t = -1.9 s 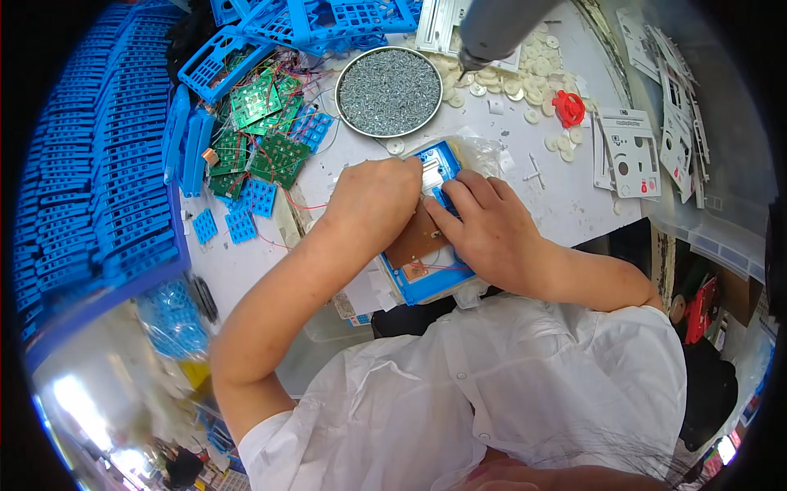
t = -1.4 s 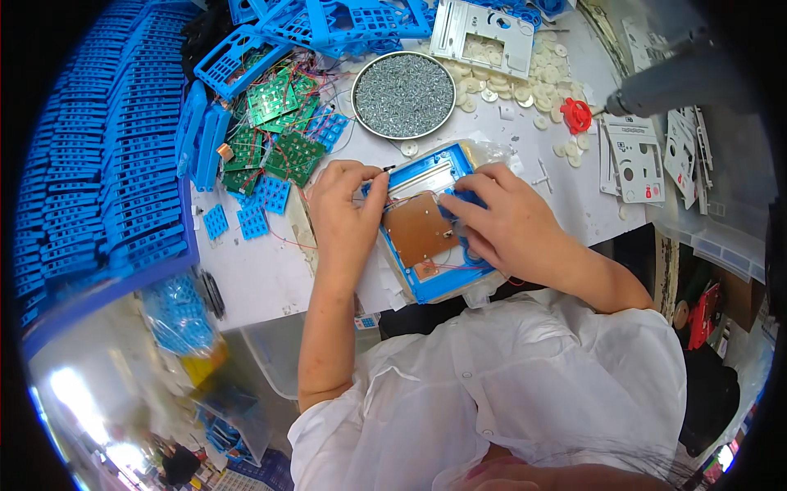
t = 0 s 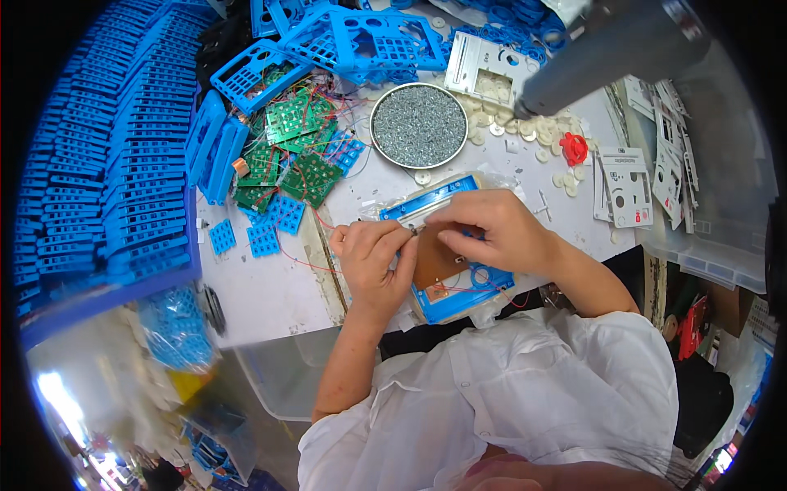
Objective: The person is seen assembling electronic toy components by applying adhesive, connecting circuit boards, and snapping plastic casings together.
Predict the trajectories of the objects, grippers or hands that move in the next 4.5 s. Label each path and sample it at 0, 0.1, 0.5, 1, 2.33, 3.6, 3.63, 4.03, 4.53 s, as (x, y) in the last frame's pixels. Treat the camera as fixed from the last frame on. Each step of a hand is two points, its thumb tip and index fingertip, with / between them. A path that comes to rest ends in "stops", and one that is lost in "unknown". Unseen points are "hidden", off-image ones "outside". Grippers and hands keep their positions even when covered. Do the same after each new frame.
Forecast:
black plastic module: hidden hidden hidden hidden (481, 231) (434, 256) (434, 255) stops
empty blue casing frame: (299, 15) (299, 15) outside (286, 12) (286, 14) (286, 14) (286, 14) (286, 14) hidden
left hand: (413, 238)/(411, 234) (416, 239)/(413, 235) (431, 248)/(427, 242) (431, 253)/(426, 248) (394, 237)/(393, 235) (406, 248)/(405, 241) (406, 248)/(405, 241) (401, 248)/(402, 239) (409, 246)/(407, 241)
right hand: (450, 231)/(432, 215) (452, 212)/(435, 194) (371, 2)/outside outside (496, 250)/(482, 214) (471, 261)/(458, 236) (470, 261)/(458, 236) (472, 263)/(460, 231) (465, 259)/(443, 228)

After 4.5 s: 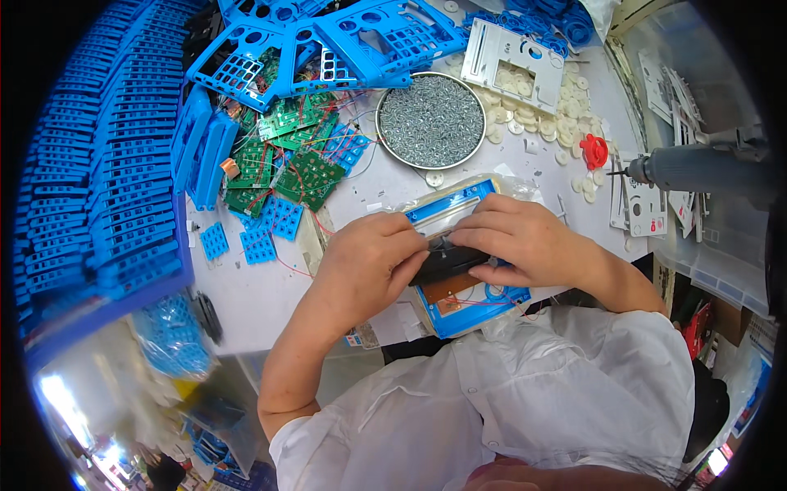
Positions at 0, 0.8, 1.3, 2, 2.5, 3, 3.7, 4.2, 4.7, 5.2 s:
black plastic module: (448, 261) (440, 265) (439, 268) (438, 273) (437, 274) (438, 270) (450, 272) (450, 276) stops
gray electric screwdriver: (707, 169) (707, 169) (707, 169) (707, 169) (707, 169) (707, 169) (707, 169) (707, 169) (707, 169) (663, 115)
left hand: (420, 257)/(419, 252) (415, 262)/(424, 253) (415, 265)/(422, 257) (416, 273)/(415, 270) (424, 262)/(416, 261) (423, 263)/(417, 262) (432, 263)/(433, 256) (428, 264)/(431, 260) (430, 132)/(426, 125) (429, 114)/(418, 120)
right hand: (480, 271)/(459, 239) (482, 272)/(453, 245) (482, 275)/(454, 249) (484, 280)/(446, 258) (485, 278)/(448, 261) (475, 286)/(441, 263) (479, 285)/(461, 248) (479, 291)/(463, 258) (646, 246)/(686, 185) (576, 159)/(552, 76)

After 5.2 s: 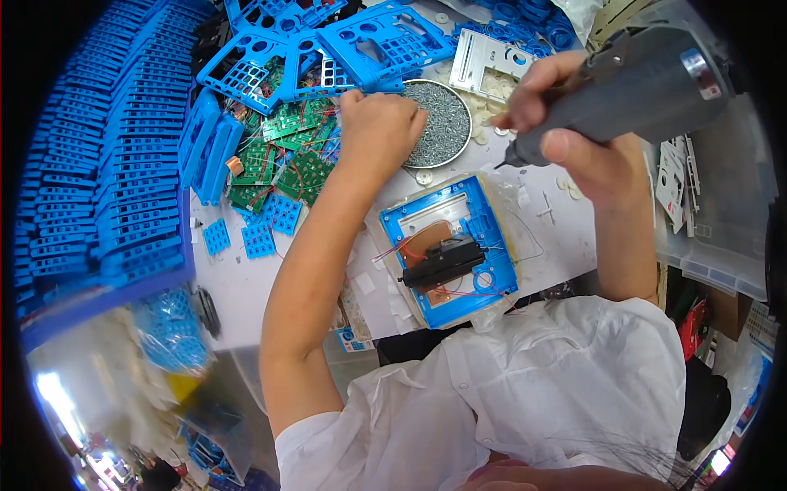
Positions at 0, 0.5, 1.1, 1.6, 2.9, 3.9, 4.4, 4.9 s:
black plastic module: (443, 264) (442, 264) (427, 272) (422, 276) (438, 222) (428, 217) (447, 209) (451, 198)
gray electric screwdriver: (627, 98) (632, 265) (591, 253) (579, 267) hidden (634, 186) (634, 186) (649, 88)
left hand: (422, 117)/(412, 123) (433, 278)/(435, 270) (434, 288)/(413, 259) (437, 289)/(418, 259) (409, 260)/(397, 226) (431, 267)/(423, 222) (427, 249)/(421, 206) (420, 121)/(412, 119)
right hand: (543, 141)/(522, 74) (528, 354)/(515, 273) (464, 300)/(455, 247) (435, 293)/(433, 260) (477, 233)/(450, 206) (474, 219)/(443, 190) (668, 221)/(671, 176) (614, 104)/(574, 56)

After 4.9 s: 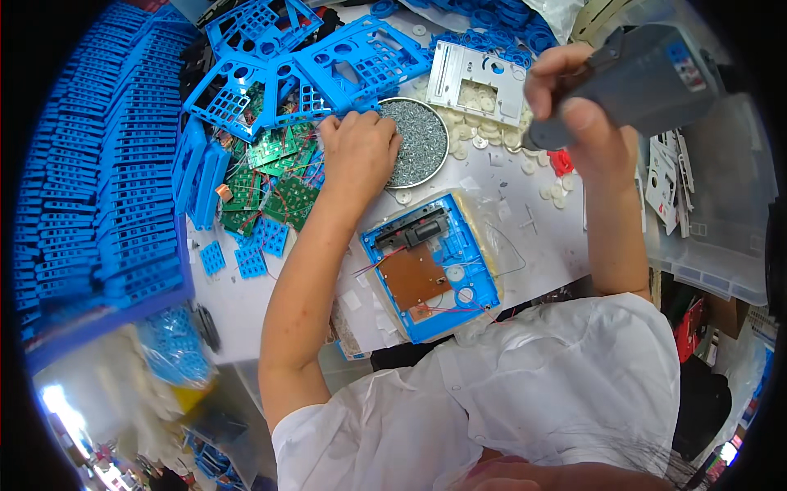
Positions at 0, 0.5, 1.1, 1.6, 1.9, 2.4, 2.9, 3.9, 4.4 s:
blue casing with brown circuit board: (429, 269) (429, 269) (429, 269) (429, 269) (429, 269) (429, 269) (429, 269) (421, 287) (275, 410)
black plastic module: (413, 230) (413, 230) (413, 230) (413, 230) (422, 224) (420, 226) (417, 228) (400, 235) (261, 387)
gray electric screwdriver: (627, 88) (572, 97) (628, 227) (626, 213) (615, 189) (529, 174) (604, 77) (677, 137) (677, 137)
left hand: (397, 139)/(389, 137) (400, 133)/(394, 133) (430, 250)/(431, 243) (434, 247)/(427, 248) (431, 243)/(427, 232) (426, 243)/(428, 235) (356, 254)/(349, 234) (375, 302)/(367, 267) (266, 419)/(262, 406)
right hand: (576, 117)/(537, 65) (459, 151)/(453, 115) (514, 295)/(501, 212) (531, 301)/(510, 207) (484, 222)/(487, 169) (419, 203)/(435, 181) (487, 124)/(484, 61) (439, 243)/(420, 216) (526, 288)/(497, 257)

